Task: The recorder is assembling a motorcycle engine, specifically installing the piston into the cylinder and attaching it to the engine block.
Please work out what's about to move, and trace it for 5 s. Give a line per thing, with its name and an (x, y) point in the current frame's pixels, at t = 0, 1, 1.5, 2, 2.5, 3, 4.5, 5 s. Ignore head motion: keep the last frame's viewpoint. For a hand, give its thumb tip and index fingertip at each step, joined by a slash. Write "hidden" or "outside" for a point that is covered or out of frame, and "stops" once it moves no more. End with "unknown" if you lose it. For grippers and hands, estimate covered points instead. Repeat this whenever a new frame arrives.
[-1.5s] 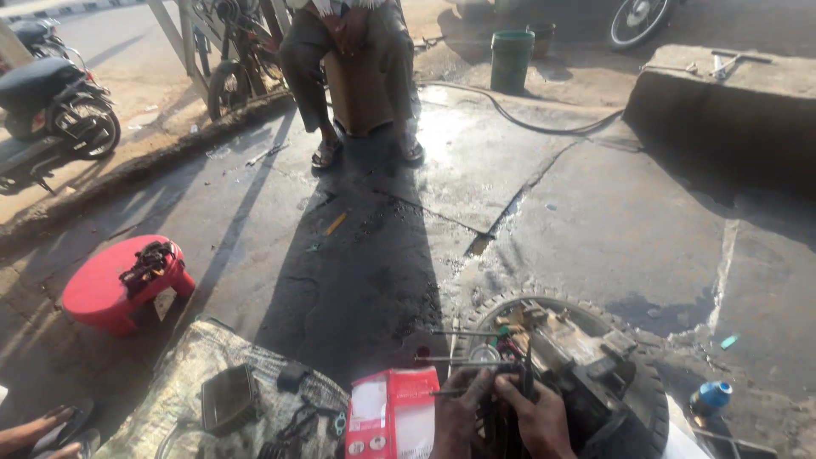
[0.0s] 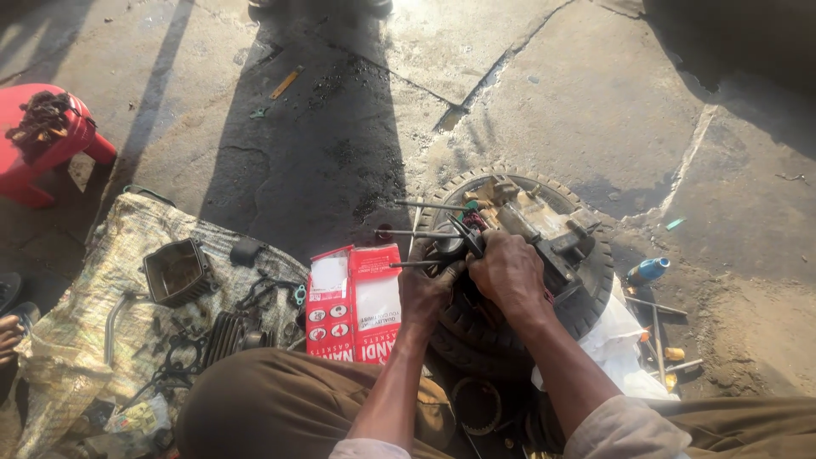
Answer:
needle-nose pliers with red and black handles: (473, 242) (470, 241) (462, 241) (470, 246) (478, 240) (481, 240) (492, 251) (490, 248)

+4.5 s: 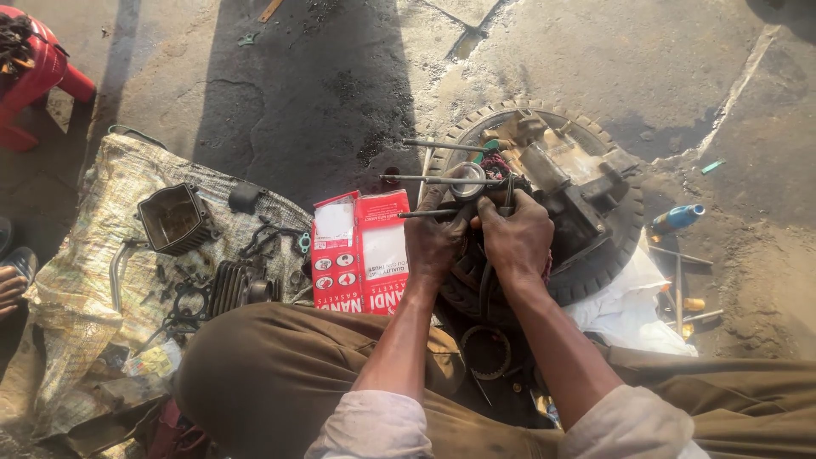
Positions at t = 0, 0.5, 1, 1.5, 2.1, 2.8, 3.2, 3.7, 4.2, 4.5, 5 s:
needle-nose pliers with red and black handles: (507, 201) (505, 198) (501, 193) (504, 200) (503, 201) (488, 235) (495, 222) (503, 205) (489, 198) (483, 197) (471, 203)
left hand: (474, 206)/(457, 171) (474, 207)/(458, 168) (469, 204)/(451, 163) (455, 219)/(428, 179) (453, 162)/(454, 168) (460, 168)/(460, 169) (460, 173)/(465, 157) (459, 174)/(457, 164) (452, 168)/(466, 148) (450, 167)/(472, 143) (458, 170)/(479, 143)
right hand: (482, 200)/(485, 200) (483, 199)/(489, 207) (479, 193)/(484, 203) (482, 191)/(484, 199) (477, 191)/(480, 204) (468, 235)/(469, 215) (462, 252)/(466, 206) (485, 193)/(479, 195) (472, 186)/(481, 198) (467, 188)/(477, 201) (452, 210)/(479, 219)

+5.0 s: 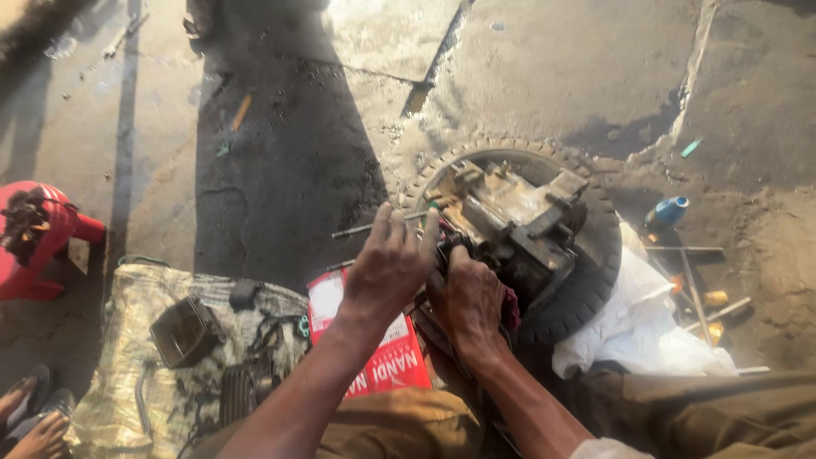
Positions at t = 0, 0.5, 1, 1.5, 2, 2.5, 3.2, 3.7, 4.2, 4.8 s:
needle-nose pliers with red and black handles: (442, 259) (444, 258) (470, 331) (474, 363) (458, 309) (451, 314) (455, 314) (469, 265) (458, 257) (469, 265)
left hand: (415, 235)/(428, 204) (416, 240)/(432, 194) (415, 236)/(418, 211) (411, 240)/(416, 215) (411, 240)/(417, 216) (412, 239)/(414, 219) (424, 251)/(415, 222) (414, 239)/(416, 223) (412, 237)/(412, 228) (411, 236)/(412, 220)
right hand: (425, 271)/(455, 273) (430, 256)/(437, 268) (437, 334)/(436, 340) (464, 387)/(437, 362) (453, 314)/(429, 320) (443, 317)/(431, 330) (440, 328)/(435, 335) (436, 263)/(435, 267) (431, 257)/(441, 258) (437, 263)/(435, 269)

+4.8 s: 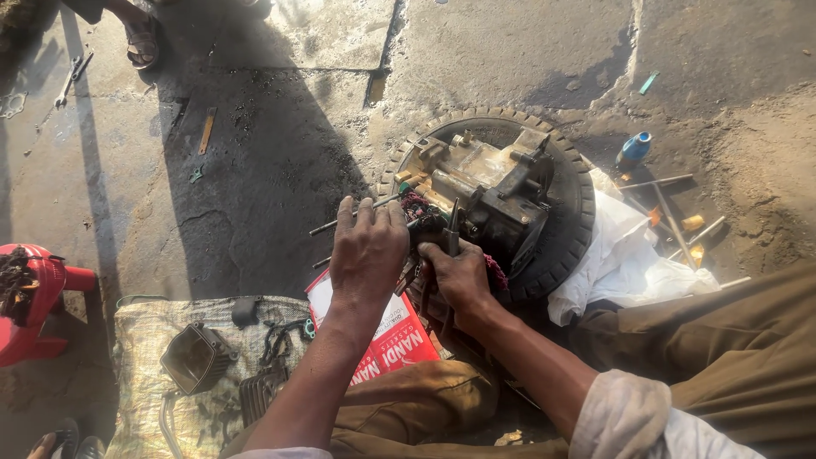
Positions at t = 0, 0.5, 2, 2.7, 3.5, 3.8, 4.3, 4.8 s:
needle-nose pliers with red and black handles: (451, 242) (466, 382) (461, 266) (459, 272) (517, 233) (440, 248) (421, 233) (462, 362)
right hand: (420, 246)/(419, 251) (465, 406)/(457, 398) (464, 280)/(455, 285) (462, 284)/(455, 291) (503, 263)/(492, 273) (435, 276)/(430, 267) (412, 249)/(415, 245) (477, 379)/(453, 355)

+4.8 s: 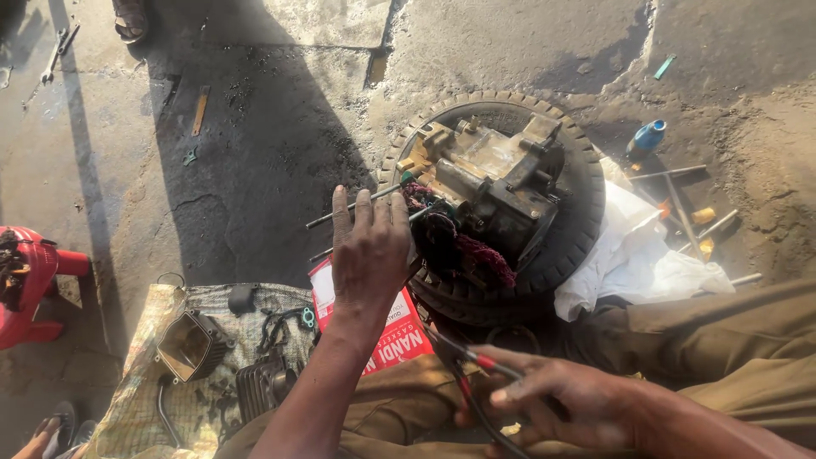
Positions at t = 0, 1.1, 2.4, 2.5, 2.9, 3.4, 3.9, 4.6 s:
needle-nose pliers with red and black handles: (472, 365) (466, 269) (467, 269) (466, 267) (467, 268) (466, 265) (451, 276) (413, 298)
right hand: (488, 384)/(461, 356) (474, 272)/(460, 270) (473, 273)/(455, 267) (472, 272)/(456, 272) (470, 274)/(456, 275) (466, 283)/(451, 269) (445, 294)/(437, 283) (395, 304)/(389, 303)

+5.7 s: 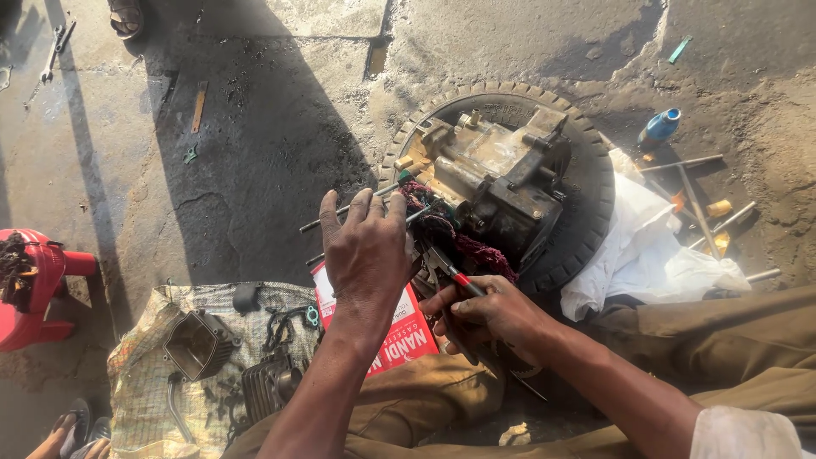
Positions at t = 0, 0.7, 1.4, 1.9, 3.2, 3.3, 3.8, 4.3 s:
needle-nose pliers with red and black handles: (454, 282) (465, 269) (465, 269) (465, 271) (451, 276) (445, 281) (431, 284) (437, 291)
left hand: (400, 223)/(395, 197) (399, 219)/(394, 198) (393, 218)/(392, 198) (395, 217)/(395, 198) (392, 228)/(386, 200) (393, 225)/(385, 201) (394, 230)/(385, 201) (383, 226)/(391, 203)
right hand: (456, 308)/(431, 311) (469, 298)/(449, 305) (469, 293)/(450, 307) (470, 293)/(451, 308) (460, 285)/(437, 296) (453, 289)/(430, 300) (436, 294)/(412, 297) (440, 306)/(423, 314)

